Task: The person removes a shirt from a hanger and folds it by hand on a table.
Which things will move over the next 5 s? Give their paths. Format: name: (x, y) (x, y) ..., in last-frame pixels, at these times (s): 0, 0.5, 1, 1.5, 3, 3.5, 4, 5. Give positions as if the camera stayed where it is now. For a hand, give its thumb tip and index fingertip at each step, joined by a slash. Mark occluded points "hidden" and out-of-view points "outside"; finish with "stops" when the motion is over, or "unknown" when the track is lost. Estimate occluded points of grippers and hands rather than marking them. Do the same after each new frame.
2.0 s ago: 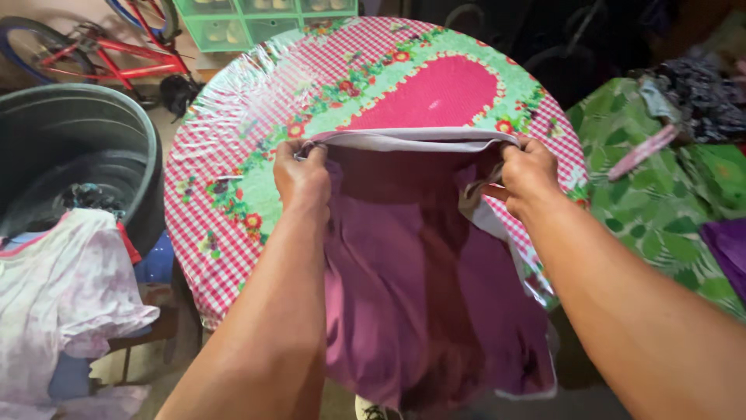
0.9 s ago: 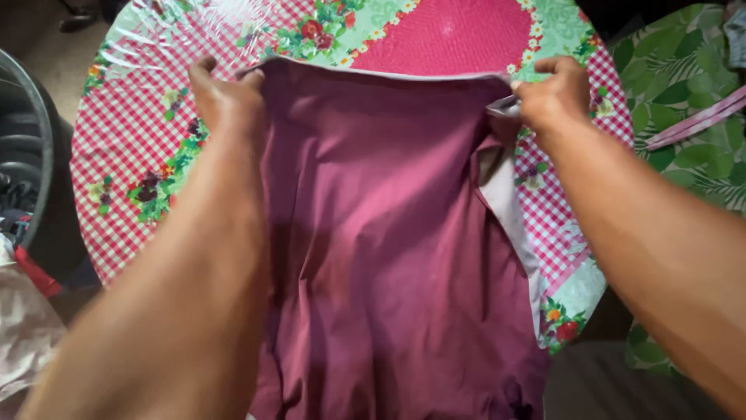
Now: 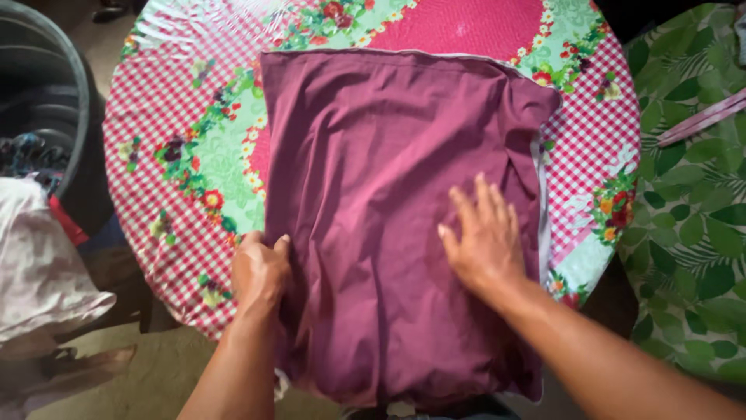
mauve T-shirt with white trim: (402, 233) (389, 240) (371, 229) (368, 223) (357, 229) (373, 227) (361, 231) (392, 214)
left hand: (284, 237)/(265, 243) (256, 241)/(255, 255) (230, 243)/(241, 260) (222, 256)/(228, 262) (230, 293)/(224, 295) (230, 303)/(220, 293) (238, 309)/(216, 305) (255, 213)/(251, 223)
right hand: (443, 232)/(458, 190) (380, 274)/(390, 228) (362, 276)/(376, 232) (382, 286)/(393, 246) (296, 313)/(311, 307) (361, 327)/(376, 315) (383, 282)/(406, 254) (358, 197)/(364, 161)

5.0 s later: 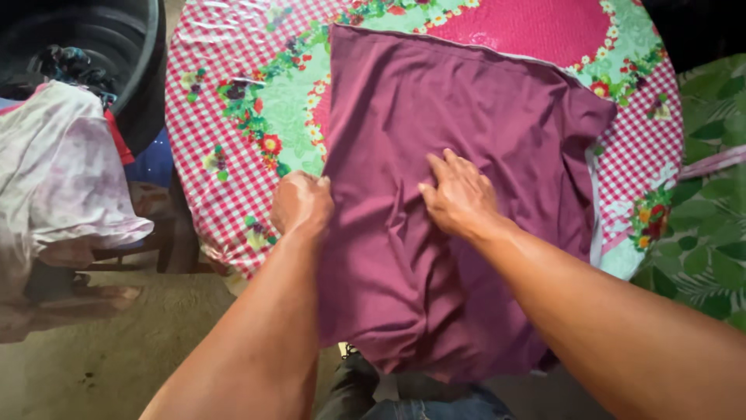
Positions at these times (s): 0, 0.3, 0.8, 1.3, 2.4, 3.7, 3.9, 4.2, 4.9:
mauve T-shirt with white trim: (455, 210) (470, 199) (470, 200) (466, 175) (481, 154) (487, 177) (482, 174) (484, 165) (503, 162)
left hand: (327, 178)/(318, 186) (350, 149)/(325, 155) (343, 119)/(328, 116) (441, 146)/(415, 96) (441, 156)/(419, 108) (360, 244)/(343, 239) (430, 282)/(419, 298) (445, 263)/(442, 282) (445, 232)/(435, 216)
right hand: (426, 186)/(438, 153) (437, 170)/(452, 138) (488, 157)/(505, 132) (510, 146)/(541, 118) (515, 163)/(549, 137) (520, 293)/(522, 299) (524, 314)/(535, 333) (543, 309)/(542, 317) (597, 275)/(614, 291)

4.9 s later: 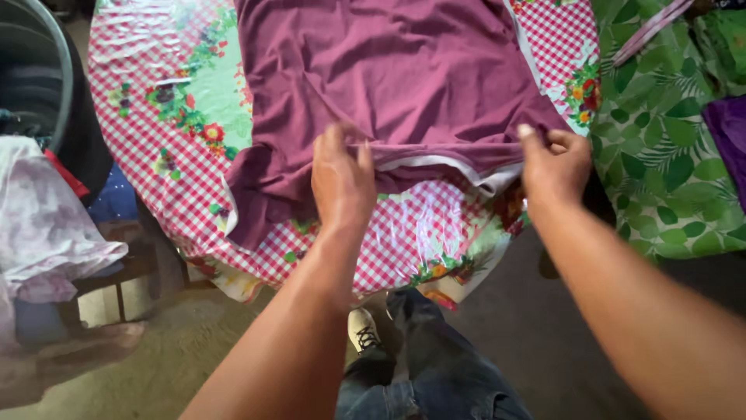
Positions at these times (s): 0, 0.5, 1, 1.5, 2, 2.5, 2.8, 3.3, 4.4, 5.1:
mauve T-shirt with white trim: (390, 58) (383, 54) (377, 54) (383, 77) (387, 81) (380, 92) (372, 93) (360, 99) (306, 90) (255, 94)
left hand: (364, 143)/(350, 133) (352, 164)/(347, 156) (356, 179)/(355, 167) (343, 210)/(345, 231) (336, 204)/(337, 213) (279, 217)/(262, 232) (239, 225)/(234, 231) (215, 224)/(207, 240) (166, 216)/(173, 225) (144, 162)/(152, 172)
right hand: (521, 130)/(542, 139) (494, 165)/(503, 154) (517, 182)/(529, 164) (522, 182)/(523, 203) (544, 177)/(550, 197) (427, 195)/(439, 183) (367, 246)/(377, 212) (351, 224)/(359, 192) (289, 240)/(292, 226) (224, 244)/(235, 216)

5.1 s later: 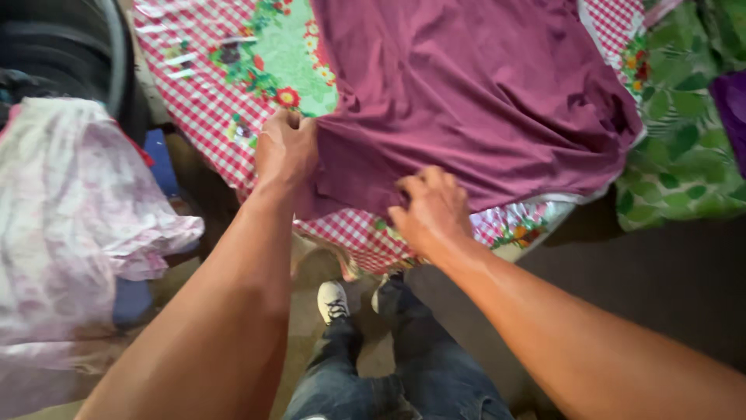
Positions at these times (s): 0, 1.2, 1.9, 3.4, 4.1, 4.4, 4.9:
mauve T-shirt with white trim: (460, 58) (473, 73) (530, 88) (541, 115) (530, 106) (529, 96) (515, 91)
left hand: (314, 120)/(309, 132) (285, 172)/(282, 165) (496, 221)/(496, 204) (466, 238)/(474, 188) (394, 226)/(381, 205) (385, 227)/(382, 202) (388, 201)/(380, 194)
right hand: (394, 214)/(403, 186) (440, 213)/(436, 214) (540, 215)/(533, 226) (544, 222)/(539, 230) (525, 247)/(522, 257) (537, 246)/(529, 258) (523, 244)/(554, 242)

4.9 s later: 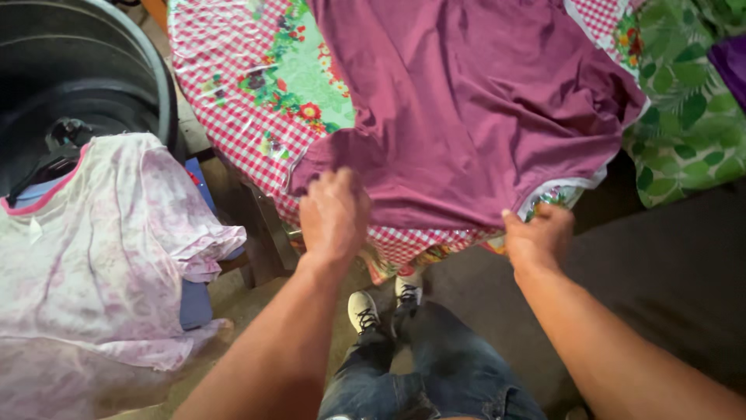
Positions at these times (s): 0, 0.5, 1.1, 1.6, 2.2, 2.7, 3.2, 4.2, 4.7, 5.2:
mauve T-shirt with white trim: (466, 64) (479, 54) (446, 60) (438, 60) (434, 33) (453, 26) (459, 22) (450, 61) (429, 100) (430, 130)
left hand: (360, 187)/(353, 182) (329, 152)/(312, 141) (386, 159)/(362, 100) (348, 118)/(335, 87) (321, 42)/(317, 14) (322, 5)/outside (382, 50)/outside (298, 155)/(289, 159) (279, 183)/(264, 187) (292, 181)/(293, 191)
right hand: (505, 213)/(536, 208) (452, 160)/(461, 138) (461, 141)/(487, 109) (420, 145)/(430, 116) (359, 123)/(370, 86) (347, 108)/(360, 66) (421, 88)/(444, 62) (358, 187)/(359, 165) (333, 234)/(334, 240) (348, 196)/(336, 203)

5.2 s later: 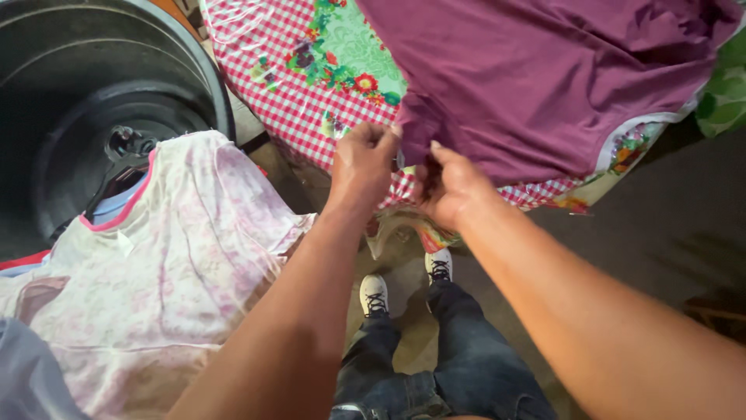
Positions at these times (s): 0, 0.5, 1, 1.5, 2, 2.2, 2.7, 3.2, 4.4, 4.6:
mauve T-shirt with white trim: (542, 41) (544, 14) (555, 13) (541, 10) (541, 20) (535, 23) (542, 28) (520, 31) stops
left hand: (396, 130)/(392, 144) (427, 113)/(403, 95) (428, 74)/(416, 84) (377, 81)/(399, 96) (379, 73)/(359, 72) (404, 121)/(365, 107) (379, 130)/(364, 132) (379, 92)/(358, 98) (361, 72)/(357, 94) (389, 95)/(374, 100)
right hand: (433, 145)/(424, 154) (513, 110)/(500, 122) (500, 106)/(502, 111) (461, 117)/(466, 111) (465, 157)/(454, 169) (493, 150)/(484, 165) (518, 156)/(514, 161) (480, 161)/(479, 184) (421, 94)/(424, 61) (423, 103)/(426, 66)

